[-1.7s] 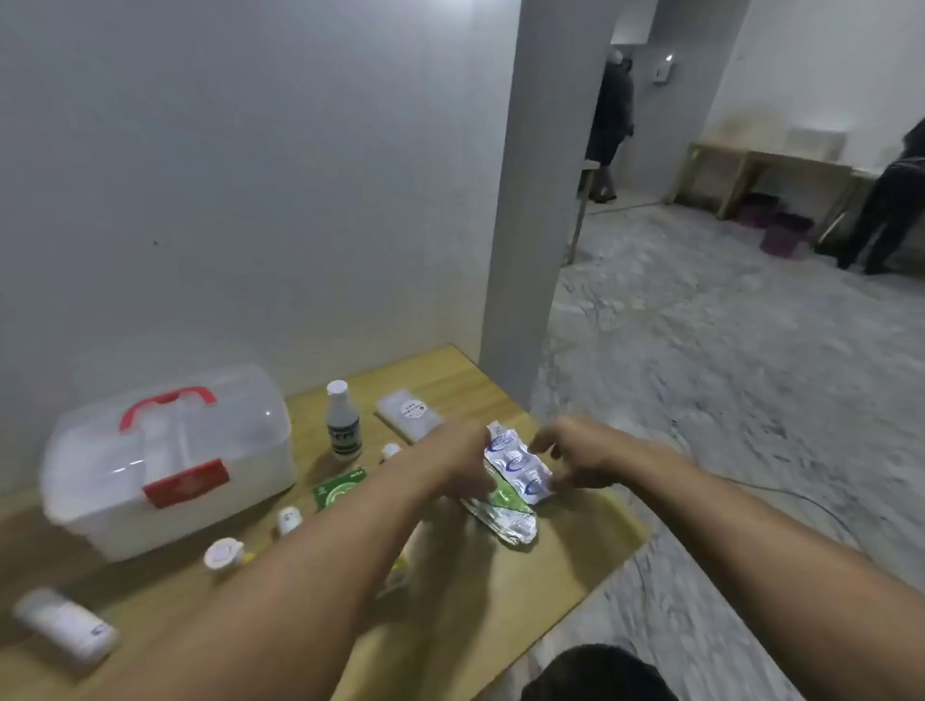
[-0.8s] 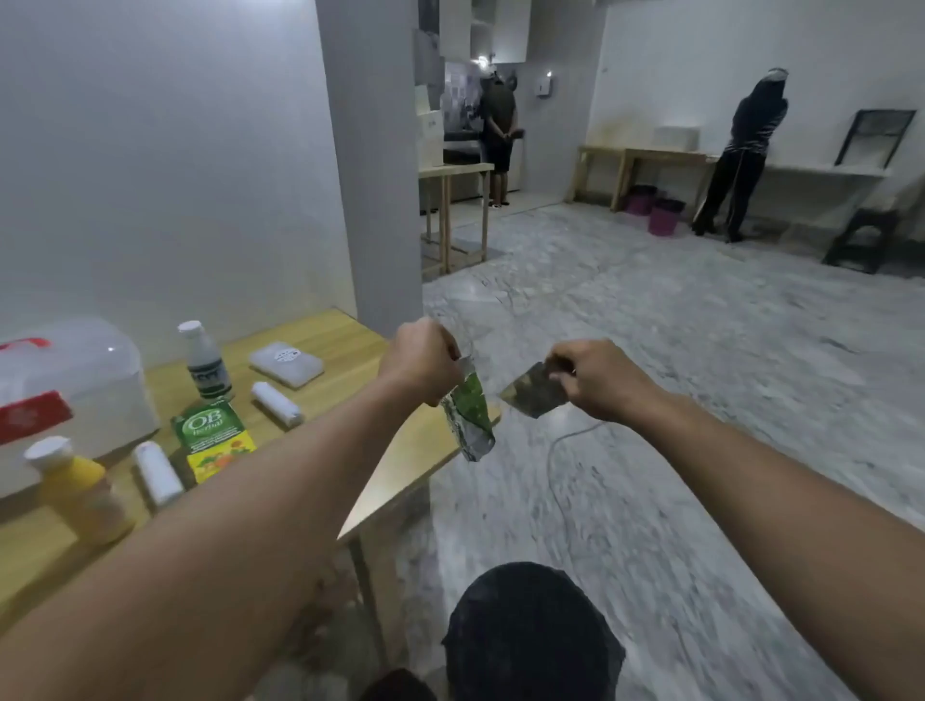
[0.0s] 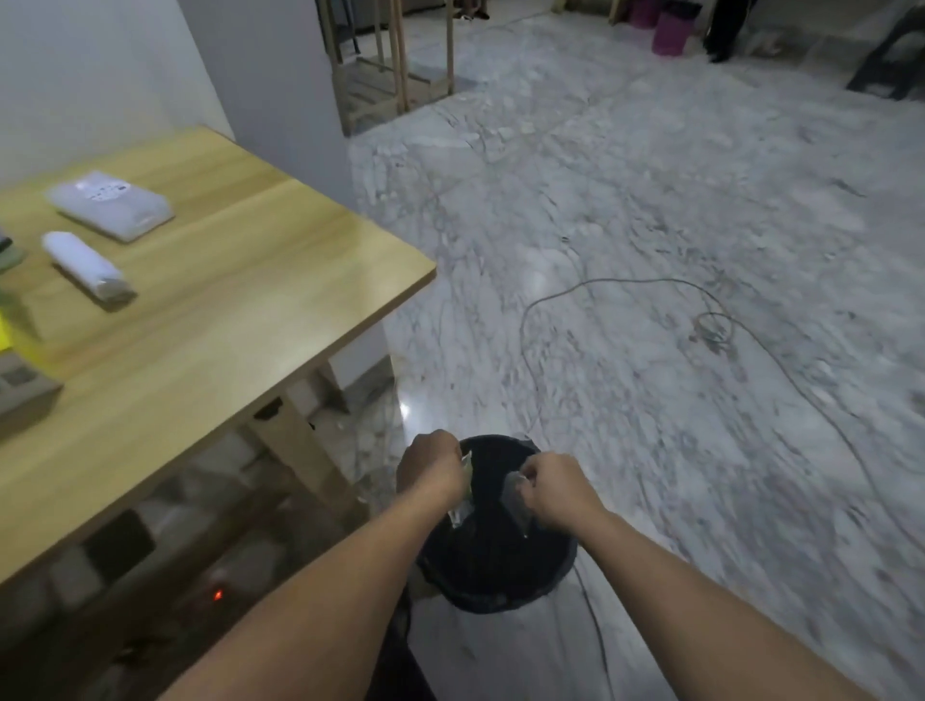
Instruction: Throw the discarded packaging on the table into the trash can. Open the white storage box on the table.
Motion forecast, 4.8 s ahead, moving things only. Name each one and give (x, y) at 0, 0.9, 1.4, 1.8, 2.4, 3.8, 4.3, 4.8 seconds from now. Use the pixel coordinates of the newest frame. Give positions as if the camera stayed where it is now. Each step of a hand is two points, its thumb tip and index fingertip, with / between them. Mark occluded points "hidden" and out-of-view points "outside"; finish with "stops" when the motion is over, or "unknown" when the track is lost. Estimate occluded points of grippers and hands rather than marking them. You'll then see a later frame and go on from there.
white and blue medicine wrapper: (516, 500) (460, 600) hidden hidden hidden hidden hidden hidden
left hand: (456, 460)/(456, 467) (472, 327)/(450, 294) outside outside outside outside outside outside
right hand: (517, 475)/(526, 490) (487, 332)/(487, 310) (159, 193)/(152, 148) outside outside outside outside outside

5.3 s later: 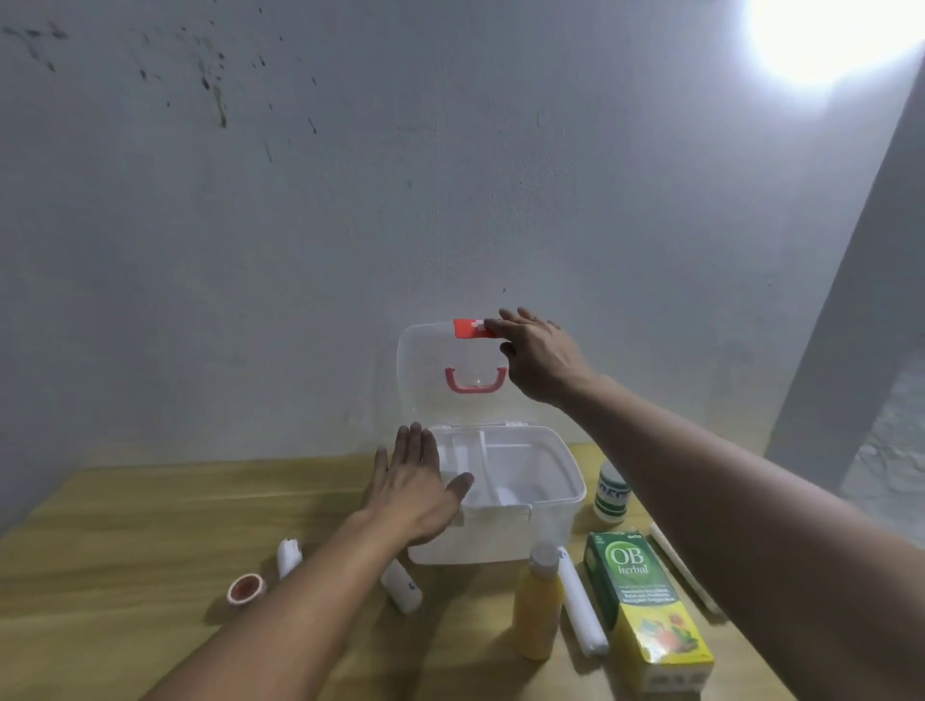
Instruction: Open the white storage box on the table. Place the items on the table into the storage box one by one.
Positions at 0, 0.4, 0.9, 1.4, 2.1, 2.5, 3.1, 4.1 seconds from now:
green and yellow medicine carton: (646, 610) (646, 610) (690, 551) (540, 470) (501, 481) stops
flat white packet: (682, 501) (682, 501) (682, 501) (682, 501) (682, 501) (682, 501) hidden (593, 395)
left hand: (465, 469)/(423, 422) (484, 461)/(434, 416) (486, 467)/(434, 420) (489, 467)/(437, 418) (468, 472)/(445, 421) (466, 472)/(452, 426) (494, 461)/(479, 424) (484, 454)/(476, 423)
right hand: (507, 344)/(487, 321) (608, 555)/(645, 546) (671, 556)/(691, 520) (536, 468)/(530, 439) (500, 486)/(515, 478) (591, 417)/(570, 415) (637, 539)/(641, 525) (620, 424)/(616, 378)

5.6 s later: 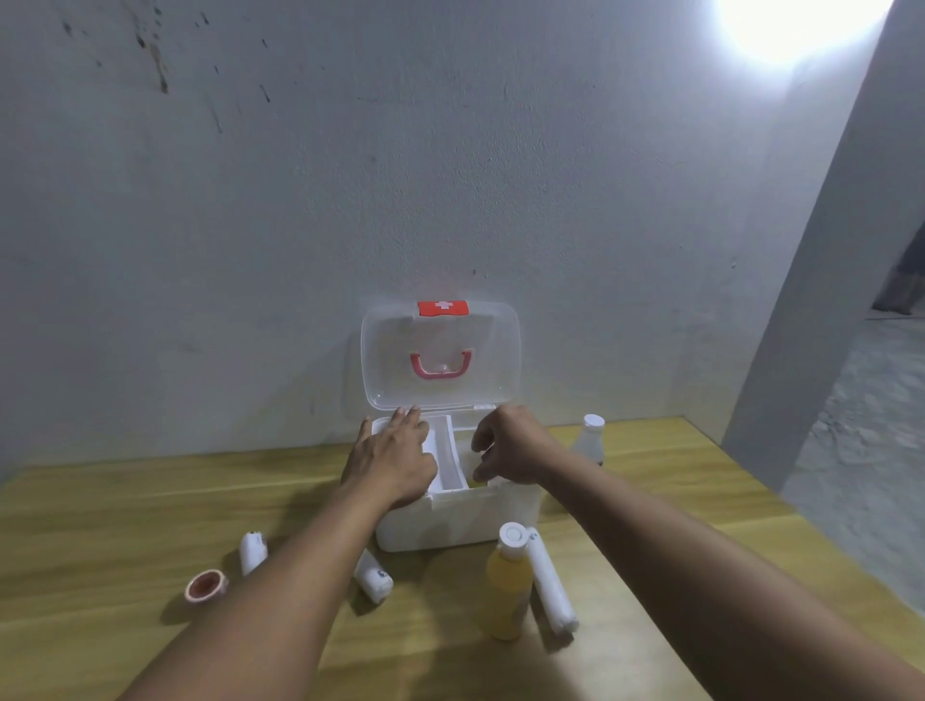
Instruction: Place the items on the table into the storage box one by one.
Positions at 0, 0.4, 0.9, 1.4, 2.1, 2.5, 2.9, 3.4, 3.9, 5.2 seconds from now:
white bottle with green label: (588, 444) (588, 444) (581, 421) (478, 461) stops
yellow bottle with white cap: (507, 584) (507, 584) (507, 584) (507, 584) (506, 586) (530, 422) (511, 456) stops
long white bandage roll: (551, 582) (551, 582) (551, 582) (551, 582) (551, 582) (551, 582) (551, 582) (551, 582) (551, 582) (508, 467)
long white bandage roll: (658, 546) (658, 546) (658, 546) (658, 546) (658, 546) (658, 546) (658, 546) (658, 546) (581, 580) hidden
left hand: (426, 448)/(425, 411) (423, 447)/(422, 412) (449, 436)/(446, 408) (433, 446)/(446, 407) stops
right hand: (475, 478)/(476, 447) (519, 411)/(504, 405) (585, 398)/(578, 377) (474, 469)/(474, 439) (524, 567)/(488, 532) (539, 376)/(528, 356) (508, 427)/(502, 417) (597, 468)/(604, 455) (557, 546)/(550, 525) (504, 459)/(509, 460)

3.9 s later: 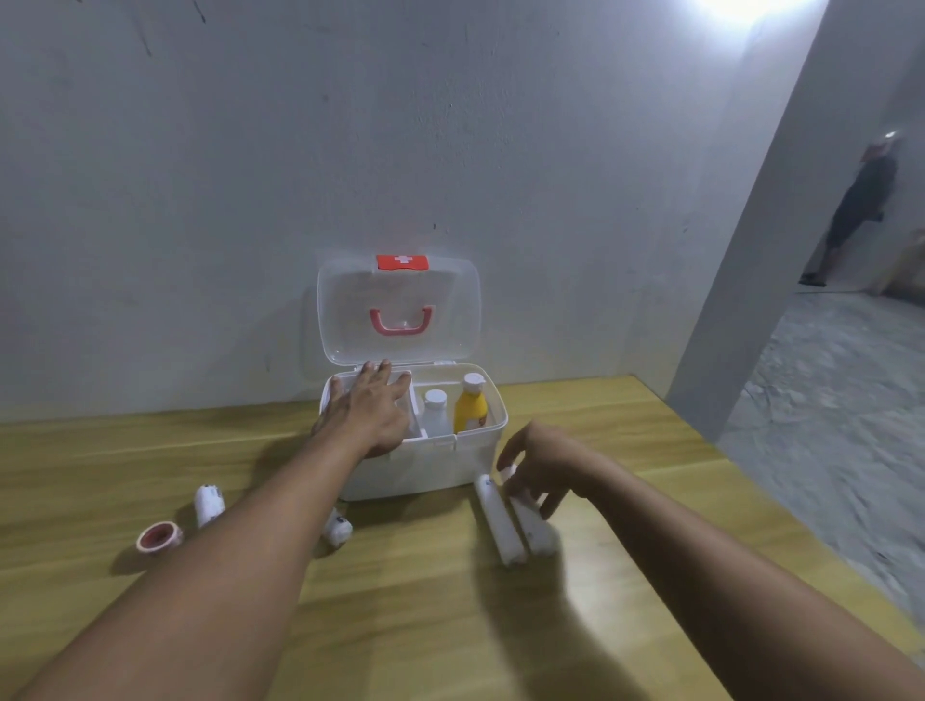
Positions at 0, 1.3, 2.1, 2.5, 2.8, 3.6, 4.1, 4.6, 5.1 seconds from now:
long white bandage roll: (500, 520) (464, 415) hidden hidden hidden hidden hidden hidden hidden
short white bandage roll: (210, 506) (210, 506) (222, 509) (228, 510) (233, 511) (219, 522) stops
red and white tape roll: hidden hidden (250, 577) (250, 577) (250, 577) (245, 576) (318, 426) (371, 427) (371, 434)
left hand: (396, 399)/(406, 362) (397, 401)/(407, 364) (330, 366)/(345, 343) (220, 492)/(242, 477) (245, 524)/(240, 478) (256, 606)/(259, 554) (329, 446)/(321, 445) (369, 429)/(363, 390) (321, 432)/(324, 383)
right hand: (511, 489)/(505, 472) (462, 410)/(466, 410) (436, 414)/(431, 372) stops

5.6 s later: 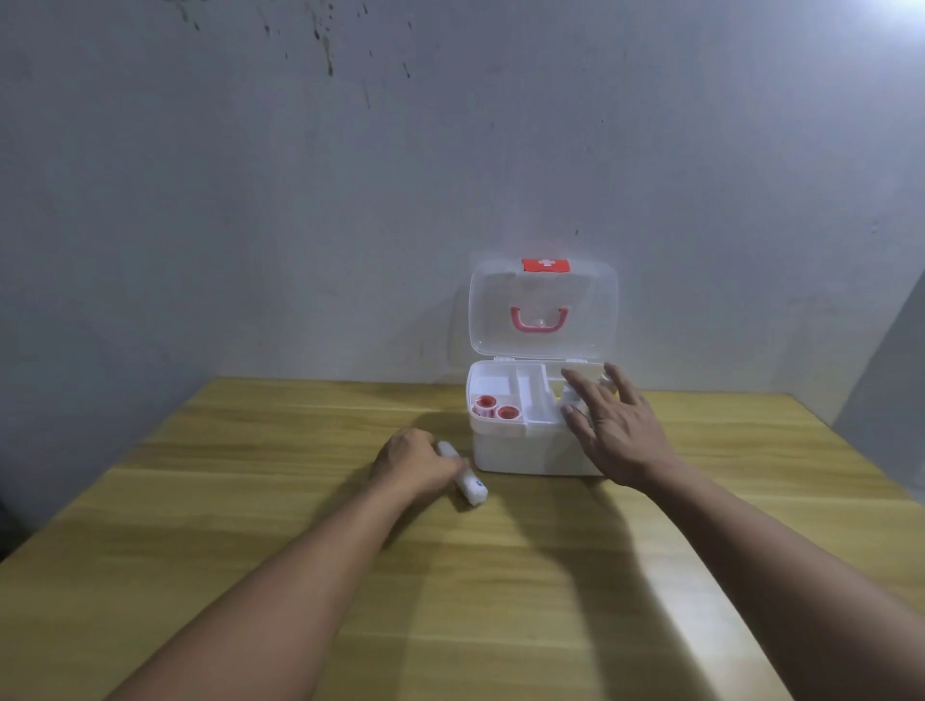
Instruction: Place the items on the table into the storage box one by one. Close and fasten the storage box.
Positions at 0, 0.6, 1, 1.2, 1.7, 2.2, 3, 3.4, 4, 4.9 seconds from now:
white bandage roll with printed label: (462, 474) (450, 377) (515, 360) (525, 365) (535, 389) (535, 391) (535, 391) (535, 391) hidden hidden
left hand: (469, 457)/(444, 459) (450, 396)/(445, 386) (508, 376)/(501, 377) (517, 377)/(510, 377) (520, 366)/(507, 362) (482, 376)/(487, 368) (499, 303)/(491, 274) (491, 305)/(486, 290) (517, 429)/(507, 377) (543, 432)/(507, 389)
right hand: (568, 404)/(569, 366) (568, 404)/(570, 367) (569, 404)/(571, 366) (568, 402)/(571, 364) (568, 405)/(571, 366) (569, 402)/(571, 364) (583, 363)/(591, 341) (588, 324)/(579, 275) (592, 424)/(577, 408) (571, 434)/(579, 385)

